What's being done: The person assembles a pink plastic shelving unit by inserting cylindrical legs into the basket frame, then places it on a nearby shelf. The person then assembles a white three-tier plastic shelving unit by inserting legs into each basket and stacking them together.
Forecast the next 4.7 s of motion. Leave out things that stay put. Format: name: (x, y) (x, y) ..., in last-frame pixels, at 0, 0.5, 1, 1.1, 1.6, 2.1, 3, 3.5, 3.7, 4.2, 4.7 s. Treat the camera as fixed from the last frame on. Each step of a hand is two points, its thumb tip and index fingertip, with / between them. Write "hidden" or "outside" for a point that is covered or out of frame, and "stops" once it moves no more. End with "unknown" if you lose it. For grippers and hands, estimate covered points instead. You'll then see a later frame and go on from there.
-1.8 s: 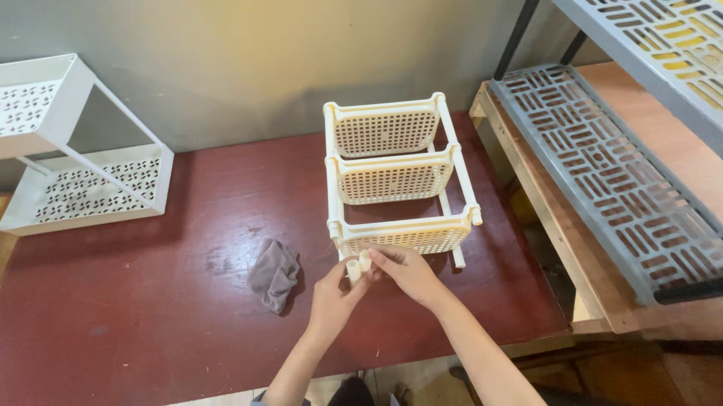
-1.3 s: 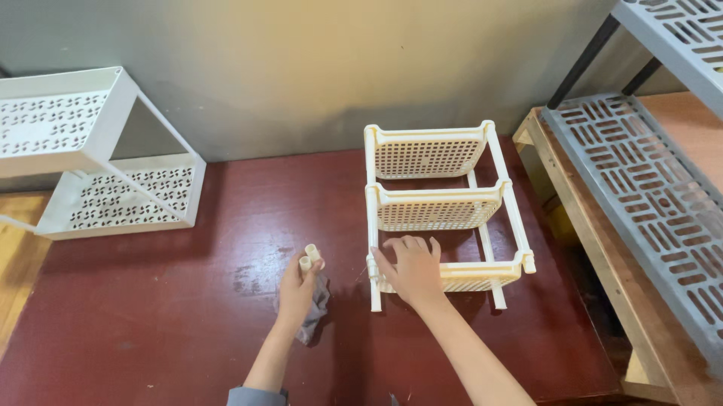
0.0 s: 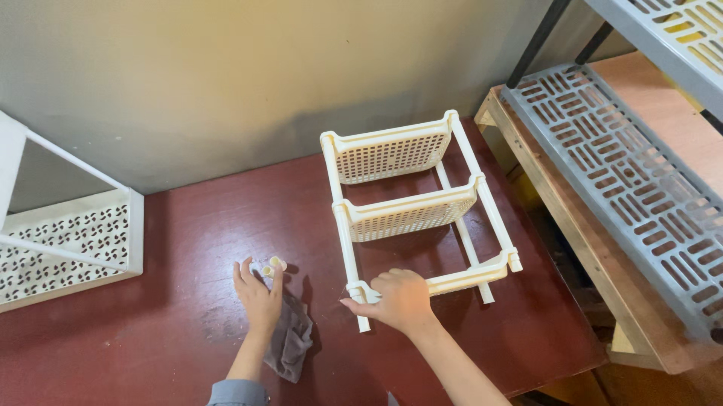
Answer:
cream plastic tiered rack: (410, 214) (422, 196) (440, 199) (444, 201) (459, 213) (452, 203) (455, 207) (451, 205) (451, 206) (449, 205) (455, 212)
cream perforated basket tray: (390, 152) (427, 126) (461, 116) (468, 119) (490, 133) (482, 122) (482, 129) (480, 125) (478, 125) (480, 125) (483, 136)
short cream plastic leg: (364, 323) (334, 289) (353, 263) (359, 258) (369, 261) hidden hidden hidden hidden (348, 289) (253, 264)
short cream plastic leg: (486, 293) (455, 302) (422, 311) (406, 309) (402, 312) (403, 313) (409, 319) (405, 317) (403, 318) (386, 317) (375, 315)
left hand: (281, 267)/(247, 257) (317, 272)/(312, 255) (359, 257)/(349, 277) (366, 254)/(355, 272) (377, 253)/(359, 268) (362, 246)/(341, 266) (356, 251)/(345, 269) (358, 253)/(343, 275) (355, 252)/(347, 272) (343, 254)/(343, 293) (261, 263)/(254, 257)
right hand: (347, 302)/(383, 300) (391, 258)/(433, 275) (470, 255)/(462, 278) (477, 256)/(473, 286) (484, 251)/(483, 241) (422, 254)/(433, 247) (425, 254)/(444, 259) (427, 255)/(444, 260) (428, 256)/(442, 257) (427, 255)/(443, 253) (384, 242)/(410, 222)

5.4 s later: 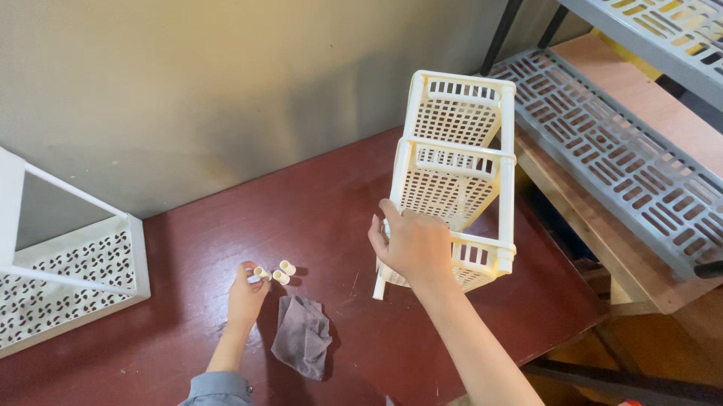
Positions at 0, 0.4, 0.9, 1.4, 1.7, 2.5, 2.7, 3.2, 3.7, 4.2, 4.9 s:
cream plastic tiered rack: (448, 186) (451, 190) (466, 190) (468, 184) (465, 187) (457, 214) (457, 215) (461, 217) (464, 217) (461, 216) (470, 218)
cream perforated basket tray: (459, 114) (462, 116) (474, 115) (466, 110) (460, 113) (446, 152) (447, 154) (451, 155) (453, 156) (451, 156) (457, 158)
short cream plastic leg: (380, 289) (381, 289) (397, 298) (378, 300) (376, 296) (371, 283) (374, 282) (380, 284) (377, 286) (374, 289) (317, 306)
left hand: (268, 279)/(255, 265) (263, 281)/(237, 256) (370, 305)/(367, 279) (382, 287)/(366, 268) (371, 285)/(362, 279) (383, 288)/(381, 289) (385, 291)/(382, 288) (386, 289)/(375, 289) (381, 294)/(375, 298) (386, 301)/(385, 307) (325, 299)/(319, 301)
right hand: (378, 217)/(386, 209) (379, 217)/(389, 219) (383, 232)/(394, 237) (440, 240)/(443, 236) (491, 235)/(487, 226) (540, 245)/(525, 242) (541, 248)/(527, 246) (549, 251)/(529, 248) (552, 252)/(532, 246) (553, 251)/(533, 245) (553, 252)/(540, 246)

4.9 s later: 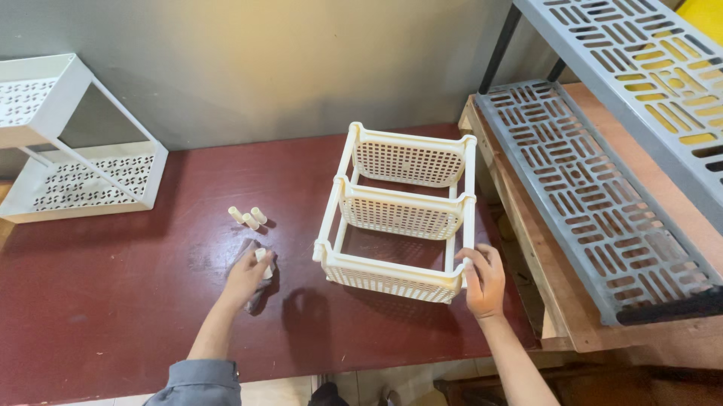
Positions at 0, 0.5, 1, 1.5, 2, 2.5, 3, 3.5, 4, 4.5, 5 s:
cream plastic tiered rack: (401, 213) (396, 214) (395, 212) (395, 212) (395, 212) (395, 212) (401, 227) (402, 226) (399, 232) (395, 249) (393, 255)
cream perforated basket tray: (410, 159) (406, 160) (405, 159) (405, 159) (405, 159) (405, 159) (402, 168) (403, 166) (400, 172) (390, 185) (388, 188)
short cream plastic leg: (263, 262) (225, 247) (221, 239) (231, 234) (233, 232) stops
left hand: (270, 256)/(268, 259) (234, 247)/(226, 238) (228, 242)/(222, 231) (239, 239)/(229, 222) (254, 236)/(249, 220) (326, 239)/(323, 225) (335, 262)/(328, 242) (343, 243)/(344, 223) (342, 253)/(341, 232) (332, 210)/(321, 188) (330, 176)/(322, 194)
right hand: (470, 264)/(461, 256) (443, 237)/(444, 228) (367, 242)/(381, 209) (368, 239)/(379, 206) (370, 241)/(383, 208) (418, 229)/(435, 211) (466, 239)/(460, 229) (460, 231)/(446, 231) (448, 243)/(444, 249) (449, 186)/(464, 178) (448, 166)/(452, 183)

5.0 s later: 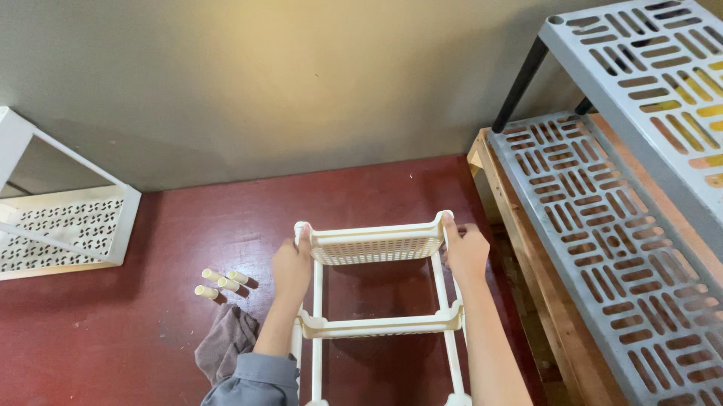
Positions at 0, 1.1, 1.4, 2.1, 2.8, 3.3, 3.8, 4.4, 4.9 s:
cream plastic tiered rack: (381, 327) (377, 319) (376, 318) (376, 317) (389, 322) (382, 333) (386, 332) (358, 318) (348, 386)
cream perforated basket tray: (375, 244) (370, 236) (371, 235) (370, 234) (376, 237) (376, 235) (378, 242) (390, 212) (366, 309)
left hand: (308, 229)/(300, 246) (298, 224)/(297, 229) (299, 223)/(298, 231) (295, 224)/(302, 235) (297, 232)/(307, 249) (295, 241)/(303, 257) (296, 238)/(309, 255) (246, 246)/(259, 234) (267, 241)/(272, 233)
right hand: (446, 218)/(452, 234) (438, 207)/(438, 215) (438, 206)/(441, 215) (458, 198)/(442, 218) (333, 247)/(353, 230) (329, 237)/(354, 220) (335, 250)/(355, 228) (357, 237)/(352, 234) (372, 359)/(371, 361)

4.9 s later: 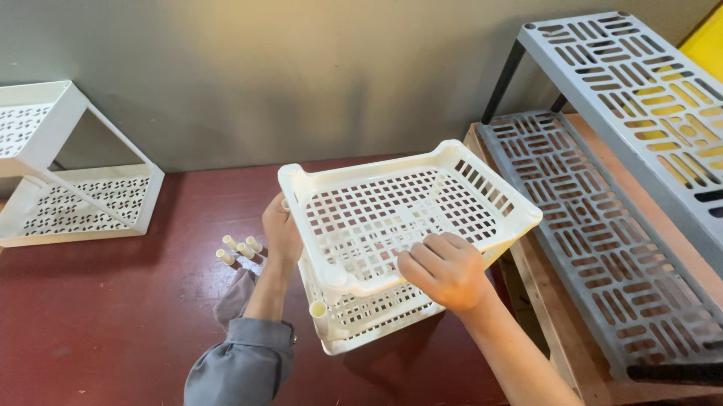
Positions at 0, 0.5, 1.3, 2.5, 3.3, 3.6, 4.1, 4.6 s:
cream plastic tiered rack: (378, 302) (372, 306) (328, 316) (357, 319) (368, 307) (382, 283) (387, 275) (387, 275)
cream perforated basket tray: (404, 218) (388, 222) (333, 243) (334, 260) (335, 208) (248, 141) (250, 180) (275, 193)
left hand: (305, 199)/(309, 194) (259, 201)/(275, 191) (237, 201)/(258, 202) (236, 217)/(244, 216) (236, 207)/(251, 199) (173, 196)/(192, 170) (194, 204)/(191, 194) (231, 178)/(231, 172)
right hand: (405, 264)/(407, 257) (378, 268)/(374, 263) (429, 237)/(440, 207) (462, 223)/(446, 203) (469, 224)/(452, 211) (470, 209)/(470, 201) (505, 217)/(510, 199) (438, 266)/(449, 241)

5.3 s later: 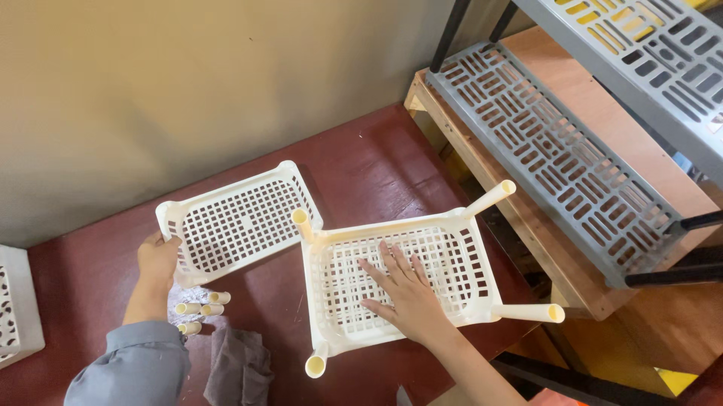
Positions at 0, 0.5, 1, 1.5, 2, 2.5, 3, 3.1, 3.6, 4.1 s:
long cream plastic post: (304, 226) (304, 226) (302, 218) (294, 219) (294, 221) (297, 220) (288, 220) (289, 220) (279, 227) (270, 228)
left hand: (180, 240)/(179, 230) (235, 228)/(229, 193) (317, 204)/(314, 227) (320, 218)/(313, 230) (312, 204)/(311, 228) (309, 205)/(313, 226) (317, 219)/(308, 232) (313, 210)/(307, 229) (312, 220)/(296, 242) (283, 207)/(291, 225)

